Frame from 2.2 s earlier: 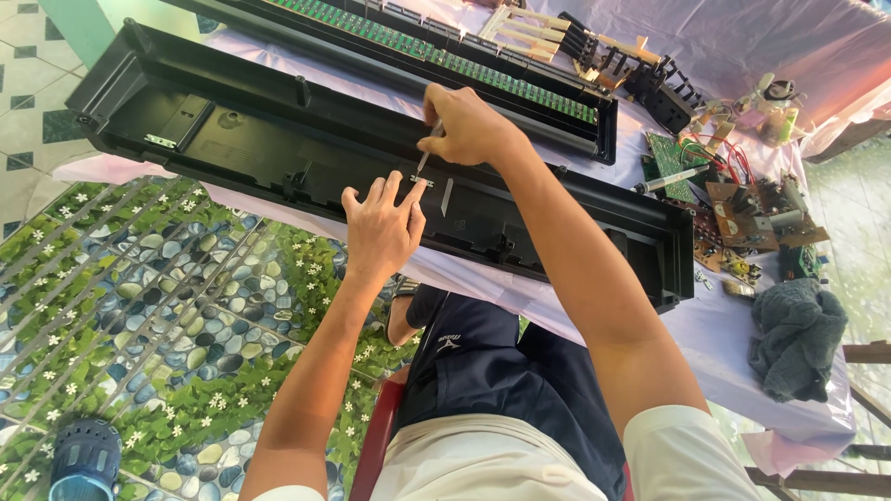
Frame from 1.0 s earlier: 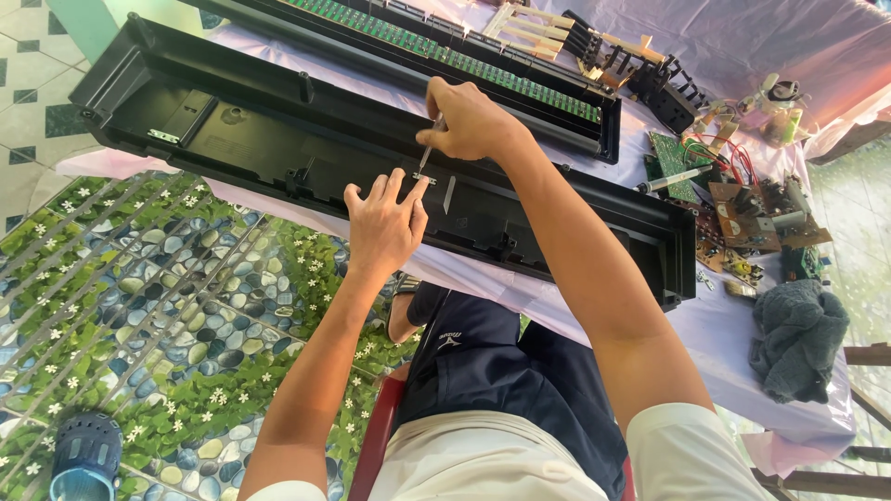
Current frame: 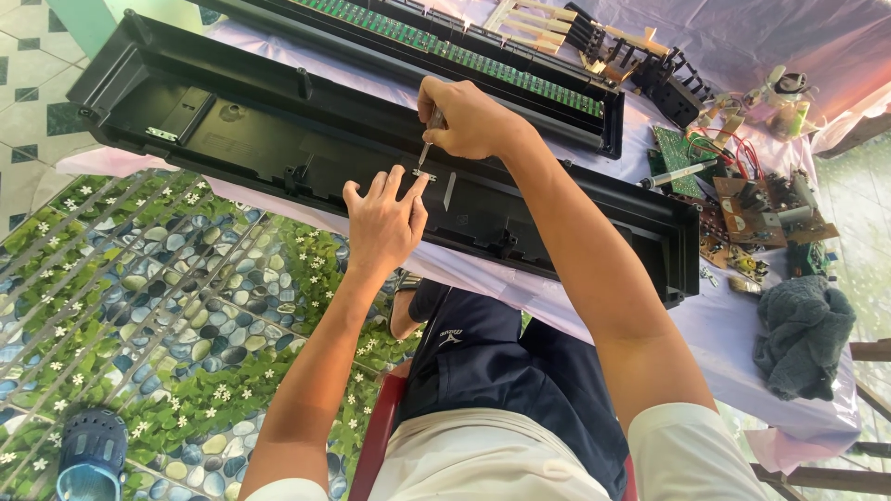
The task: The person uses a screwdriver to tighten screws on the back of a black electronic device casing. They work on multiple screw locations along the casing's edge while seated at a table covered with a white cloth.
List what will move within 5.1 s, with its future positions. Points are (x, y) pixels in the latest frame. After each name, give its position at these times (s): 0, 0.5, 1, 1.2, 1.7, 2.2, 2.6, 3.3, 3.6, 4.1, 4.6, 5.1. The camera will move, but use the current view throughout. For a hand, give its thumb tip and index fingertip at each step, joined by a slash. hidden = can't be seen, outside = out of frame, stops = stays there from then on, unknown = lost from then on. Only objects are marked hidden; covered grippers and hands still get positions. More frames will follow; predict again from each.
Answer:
small clear-handled screwdriver: (430, 136) (432, 139) (431, 137) (432, 138) (432, 138) (463, 164) (481, 180) (767, 280) (740, 286) (691, 264) (492, 204) (490, 154)
left hand: (416, 198)/(425, 176) (415, 198)/(424, 176) (415, 199)/(424, 177) (417, 199)/(424, 176) (415, 198)/(424, 176) (416, 197)/(425, 179) (420, 200)/(432, 183) (423, 195)/(431, 183) (420, 197)/(428, 186) (421, 199)/(425, 188) (409, 207)/(412, 202) (410, 205)/(412, 204)
right hand: (428, 135)/(427, 118) (423, 126)/(438, 116) (433, 136)/(427, 122) (426, 128)/(434, 118) (438, 137)/(429, 116) (419, 148)/(420, 142) (411, 163)/(418, 160) (740, 268)/(739, 272) (715, 273)/(716, 275) (621, 204)/(624, 199) (418, 180)/(421, 171) (467, 145)/(465, 143)

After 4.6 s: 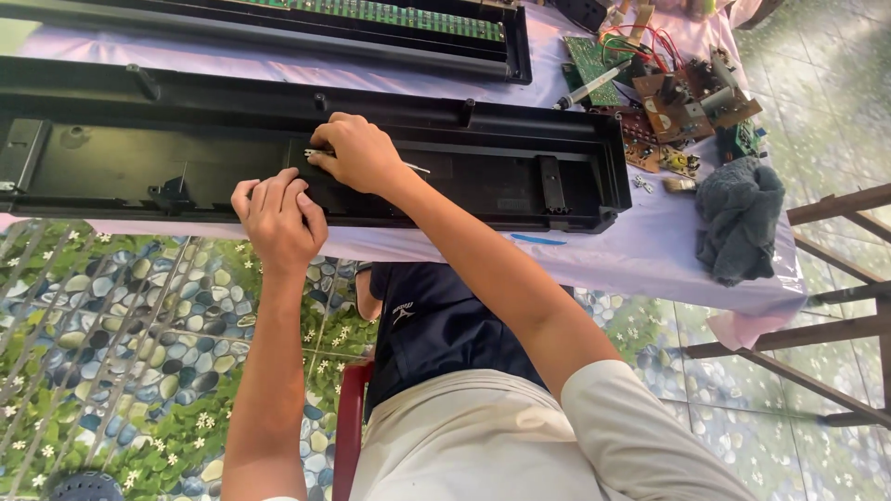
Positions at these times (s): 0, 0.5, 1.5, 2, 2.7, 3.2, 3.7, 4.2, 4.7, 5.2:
long black plastic casing: (295, 150) (295, 150) (322, 155) (415, 207) (485, 202) (488, 199) (492, 204) stops
small clear-handled screwdriver: (404, 164) (374, 112) hidden hidden (791, 340) (712, 171) (223, 159) (184, 172) (177, 182) (177, 175)
left hand: (301, 193)/(306, 186) (297, 192)/(306, 188) (307, 190)/(305, 209) (435, 258)/(431, 270) (167, 167)/(128, 147) (132, 155)/(145, 156) (138, 173)/(143, 163) (155, 175)/(141, 157) (157, 173)/(144, 151) (173, 142)/(141, 153)
right hand: (314, 159)/(315, 147) (344, 107)/(343, 106) (610, 176)/(626, 195) (739, 279)/(742, 282) (777, 267)/(785, 300) (754, 135)/(722, 130) (198, 130)/(178, 133) (164, 141)/(156, 142) (151, 153)/(145, 154) (150, 143)/(146, 144)

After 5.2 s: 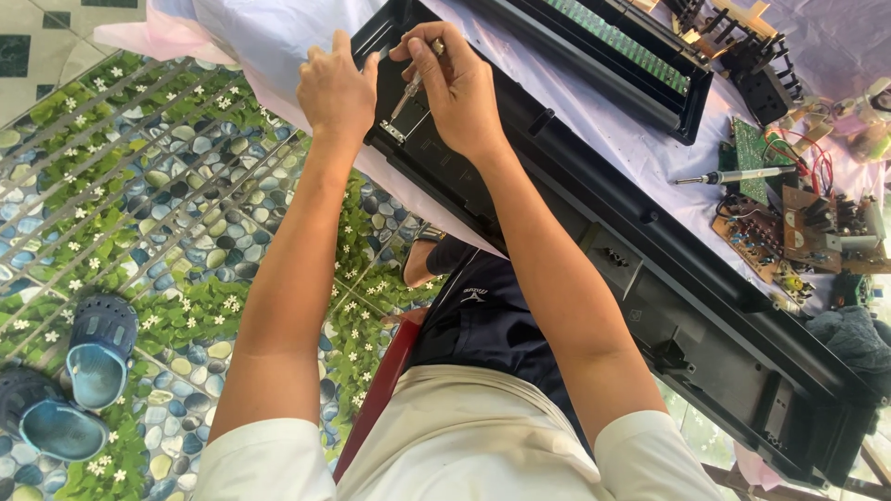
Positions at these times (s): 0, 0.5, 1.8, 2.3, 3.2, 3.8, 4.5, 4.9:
small clear-handled screwdriver: (415, 85) (401, 89) (396, 88) (390, 80) (384, 88) stops
left hand: (375, 52)/(344, 49) (355, 72)/(343, 54) (355, 73)/(341, 53) (352, 69)/(340, 56) stops
right hand: (416, 47)/(406, 46) (404, 53)/(396, 56) (389, 47)/(393, 59) (375, 48)/(402, 46) (387, 57)/(392, 45) (391, 71)/(381, 51) (384, 66)/(381, 45) (377, 67)/(383, 47)

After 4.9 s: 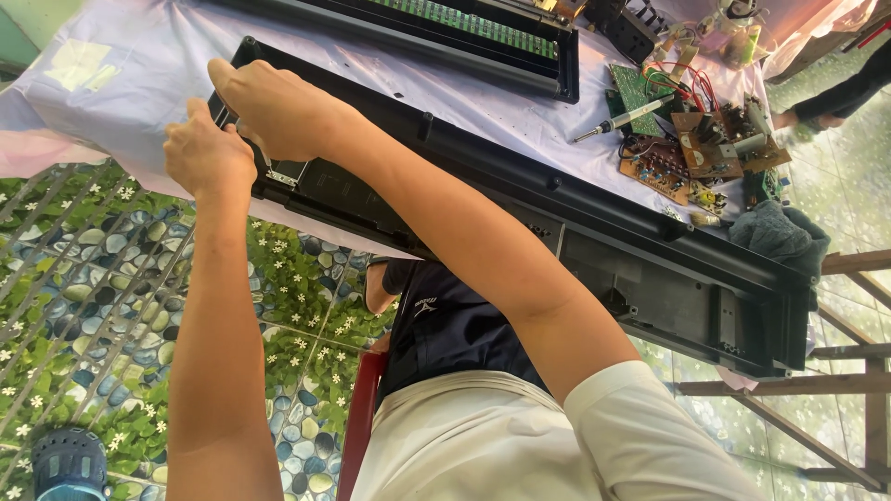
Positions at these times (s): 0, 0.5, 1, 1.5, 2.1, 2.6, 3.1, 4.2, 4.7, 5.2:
right hand: (247, 126)/(244, 107) (254, 121)/(233, 113) (229, 128)/(253, 95) (249, 126)/(239, 111) (242, 133)/(249, 101) (265, 124)/(242, 112) (241, 143)/(250, 96) (257, 140)/(249, 106) (250, 128)/(253, 104) (269, 133)/(243, 117)

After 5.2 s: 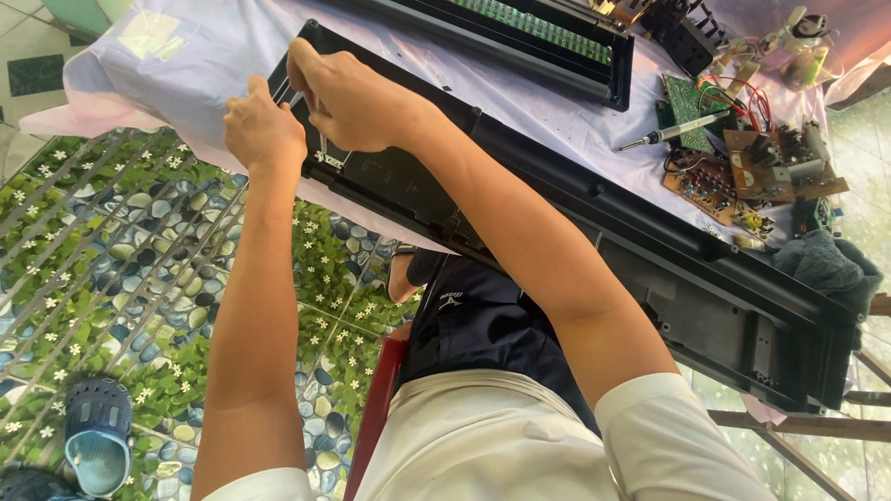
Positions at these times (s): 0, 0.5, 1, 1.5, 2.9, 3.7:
long black plastic casing: (564, 220) (567, 219) (557, 218) (556, 218) (553, 221) (526, 229)
small clear-handled screwdriver: (319, 118) (327, 99) (331, 141) (327, 135) (410, 147) (557, 107)
right hand: (324, 111)/(302, 93) (335, 88)/(316, 76) (319, 158)/(310, 156) (315, 158)/(303, 154) (314, 154)/(316, 154) (475, 45)/(472, 44)

